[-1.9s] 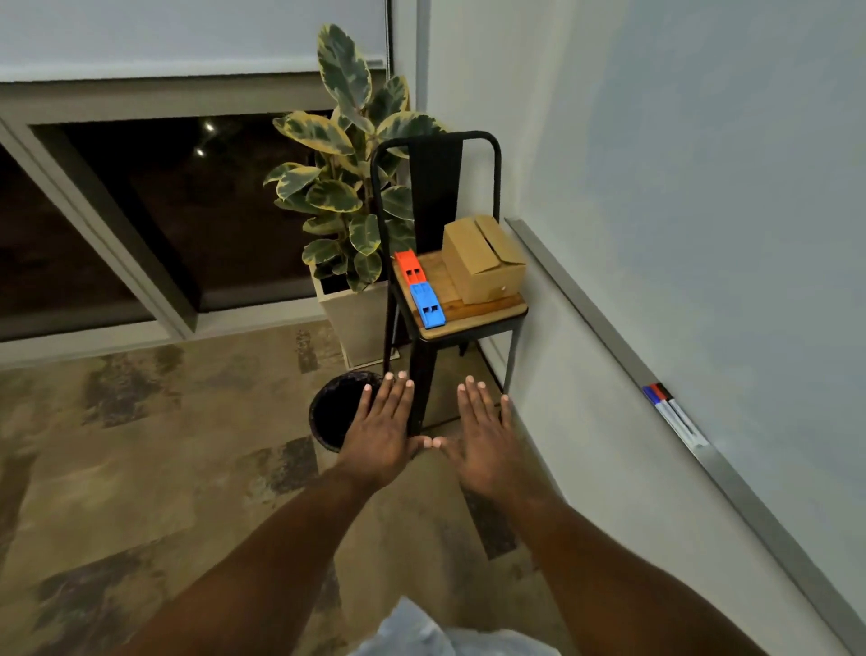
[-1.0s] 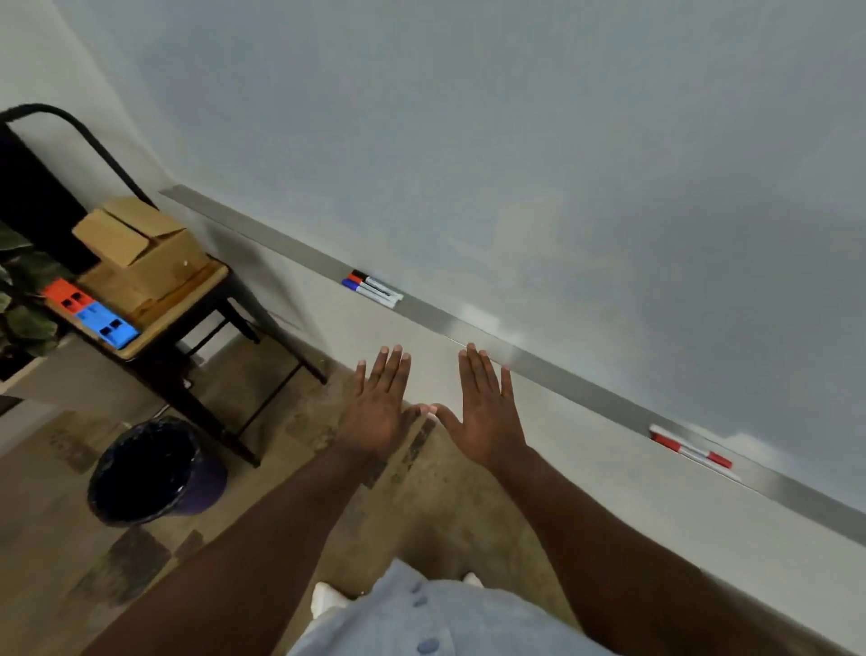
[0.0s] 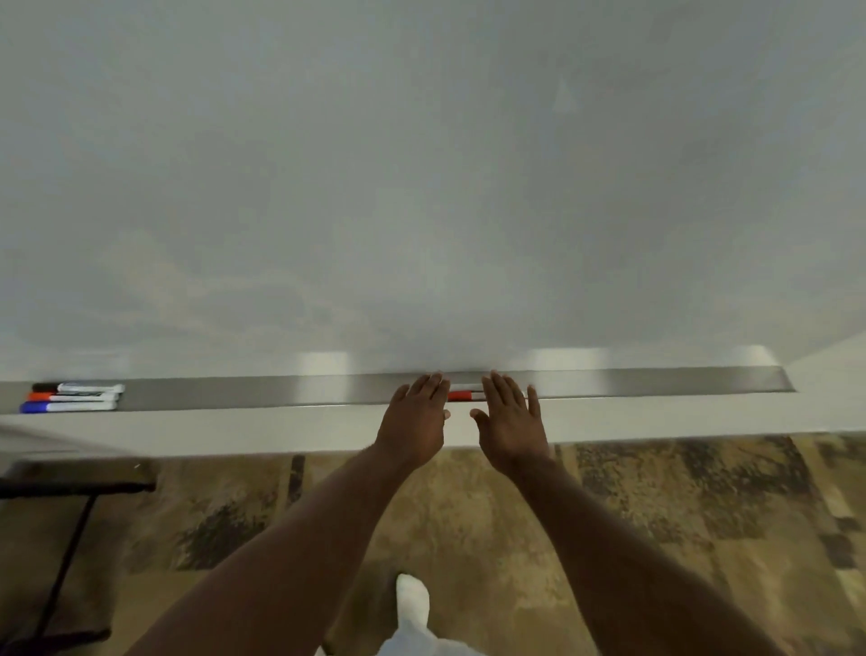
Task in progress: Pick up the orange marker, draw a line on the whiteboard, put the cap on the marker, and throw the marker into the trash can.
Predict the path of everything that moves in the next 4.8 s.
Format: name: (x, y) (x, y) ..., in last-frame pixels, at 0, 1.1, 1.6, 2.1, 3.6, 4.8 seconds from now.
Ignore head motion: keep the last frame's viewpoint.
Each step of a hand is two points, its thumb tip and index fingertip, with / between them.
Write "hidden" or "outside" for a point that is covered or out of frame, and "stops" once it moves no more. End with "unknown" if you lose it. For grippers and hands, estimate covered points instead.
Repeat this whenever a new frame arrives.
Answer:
white marker with orange cap: (474, 388) (464, 383) (432, 390) (311, 388) (136, 204) hidden
left hand: (446, 410)/(445, 375) (431, 396)/(430, 387) (429, 385)/(421, 383) (286, 411)/(301, 390) outside unknown
right hand: (476, 408)/(489, 375) (464, 421)/(478, 375) (436, 395)/(435, 381) (290, 396)/(294, 393) (137, 230)/(112, 140) unknown

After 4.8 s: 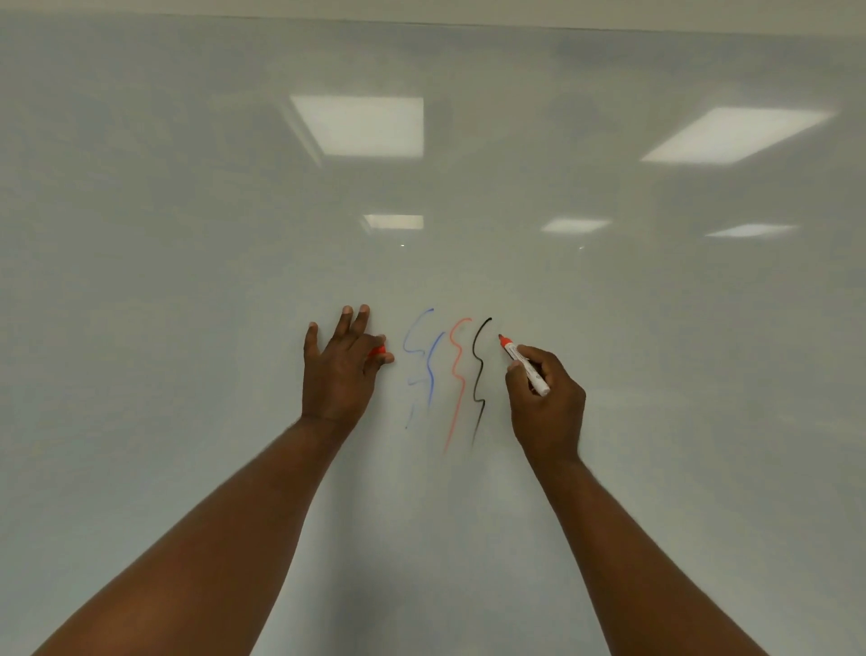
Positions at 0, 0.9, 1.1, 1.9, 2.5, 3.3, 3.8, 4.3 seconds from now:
white marker with orange cap: (525, 365) (487, 442) (479, 451) (464, 491) (456, 581) outside outside outside
left hand: (378, 353)/(377, 342) (416, 419)/(414, 403) (426, 448)/(424, 429) (440, 495)/(441, 492) (442, 594)/(437, 579) outside outside outside
right hand: (518, 369)/(517, 353) (497, 458)/(495, 437) (489, 468)/(487, 448) (483, 498)/(473, 483) (471, 581)/(464, 568) outside outside outside

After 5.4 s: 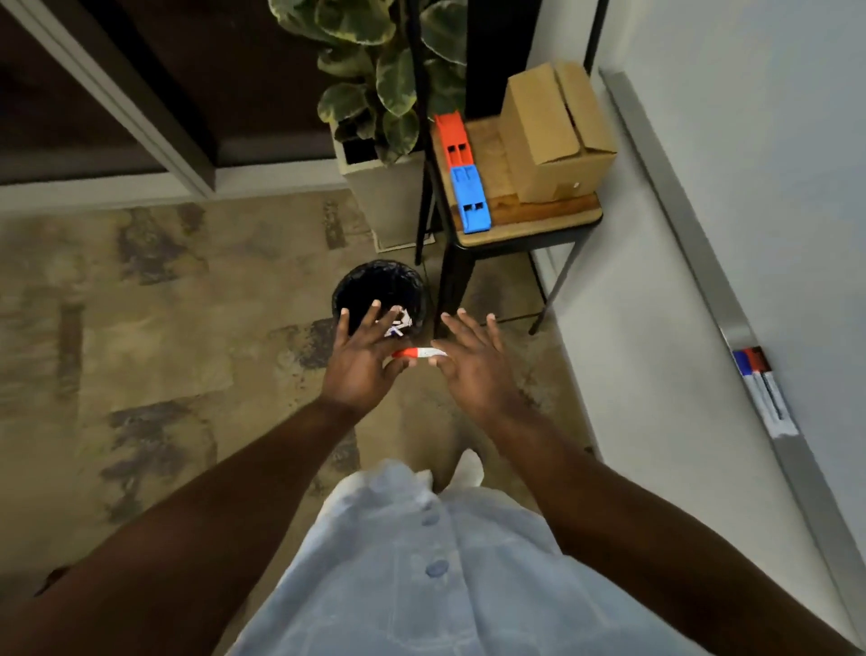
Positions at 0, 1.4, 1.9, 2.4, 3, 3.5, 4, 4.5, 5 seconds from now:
left hand: (406, 359)/(409, 341) (341, 270)/(325, 232) (382, 310)/(379, 259) (479, 430)/(500, 362) outside/(750, 582) outside outside outside outside
right hand: (440, 356)/(436, 344) (352, 273)/(387, 238) (386, 307)/(434, 276) (484, 433)/(547, 405) (703, 652)/outside outside outside outside outside

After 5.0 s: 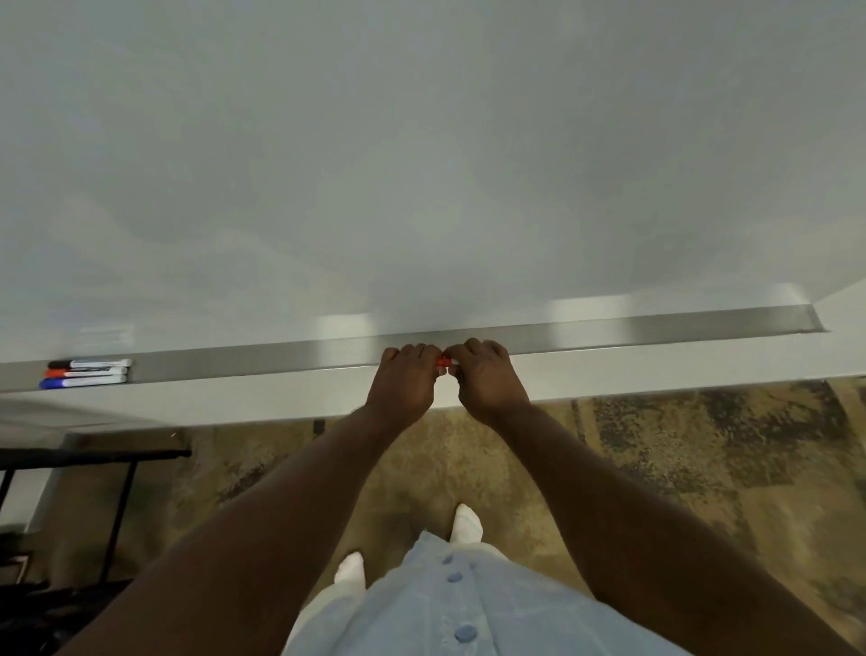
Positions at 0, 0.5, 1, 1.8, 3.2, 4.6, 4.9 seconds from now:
white marker with orange cap: (460, 361) (361, 396) (269, 415) (93, 245) hidden outside outside
left hand: (434, 367)/(435, 360) (321, 403)/(332, 393) (212, 423)/(219, 423) outside/(23, 208) unknown
right hand: (462, 373)/(448, 358) (342, 402)/(340, 386) (233, 426)/(264, 421) (89, 250)/(64, 230) unknown

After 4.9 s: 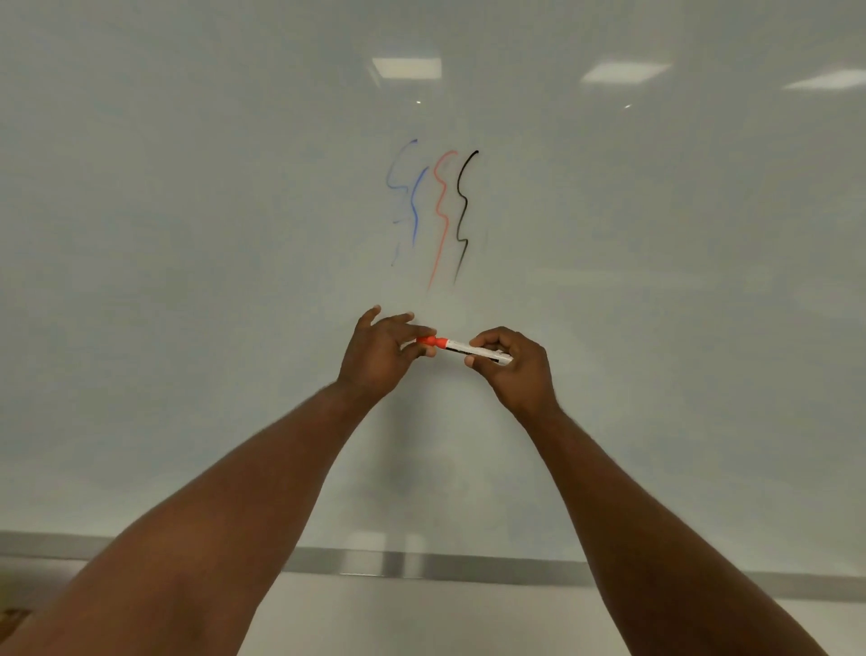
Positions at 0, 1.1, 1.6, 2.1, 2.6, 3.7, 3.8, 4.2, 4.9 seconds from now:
white marker with orange cap: (467, 349) (438, 573) outside outside outside outside outside outside outside
left hand: (429, 347)/(431, 335) (415, 584)/(413, 576) outside outside outside outside outside outside outside
right hand: (468, 361)/(473, 351) (455, 583)/(447, 567) outside outside outside outside outside outside outside

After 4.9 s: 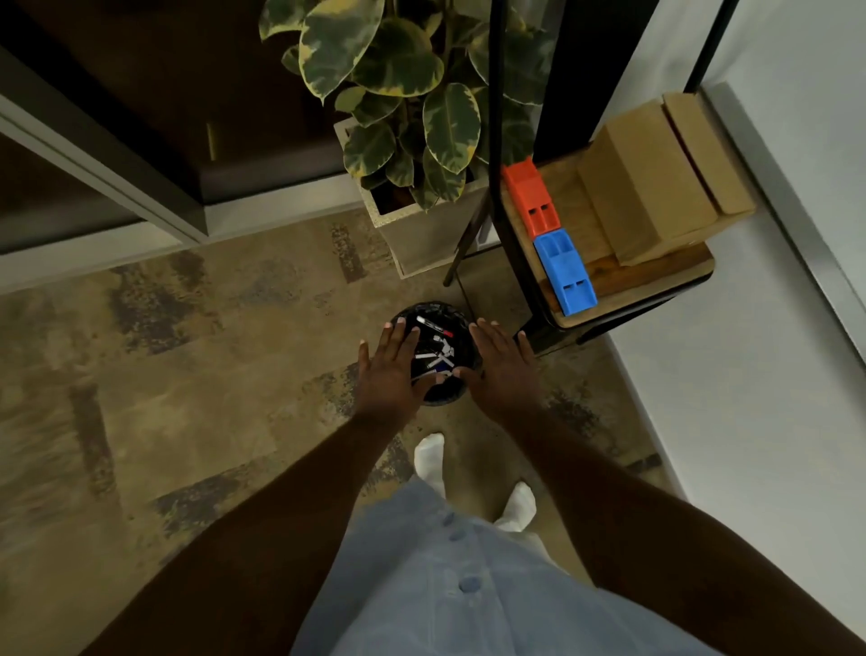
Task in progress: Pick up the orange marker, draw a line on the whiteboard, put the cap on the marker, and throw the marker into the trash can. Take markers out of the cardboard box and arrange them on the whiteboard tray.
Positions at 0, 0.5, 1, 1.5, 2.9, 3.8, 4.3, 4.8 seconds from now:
brown cardboard box: (663, 179) (663, 179) (663, 179) (663, 179) (660, 173) (664, 179) (647, 188) (651, 182)
left hand: (438, 372)/(411, 329) (459, 356)/(434, 308) (522, 341)/(500, 272) (616, 303)/(594, 231) (742, 212)/(708, 142) (737, 162)/(698, 171) (658, 213)/(631, 191) (713, 177)/(685, 177)
right hand: (459, 364)/(477, 323) (476, 354)/(501, 312) (536, 341)/(572, 294) (629, 304)/(679, 255) (735, 197)/(762, 150) (769, 186)/(788, 155) (750, 192)/(768, 170) (702, 217)/(689, 177)

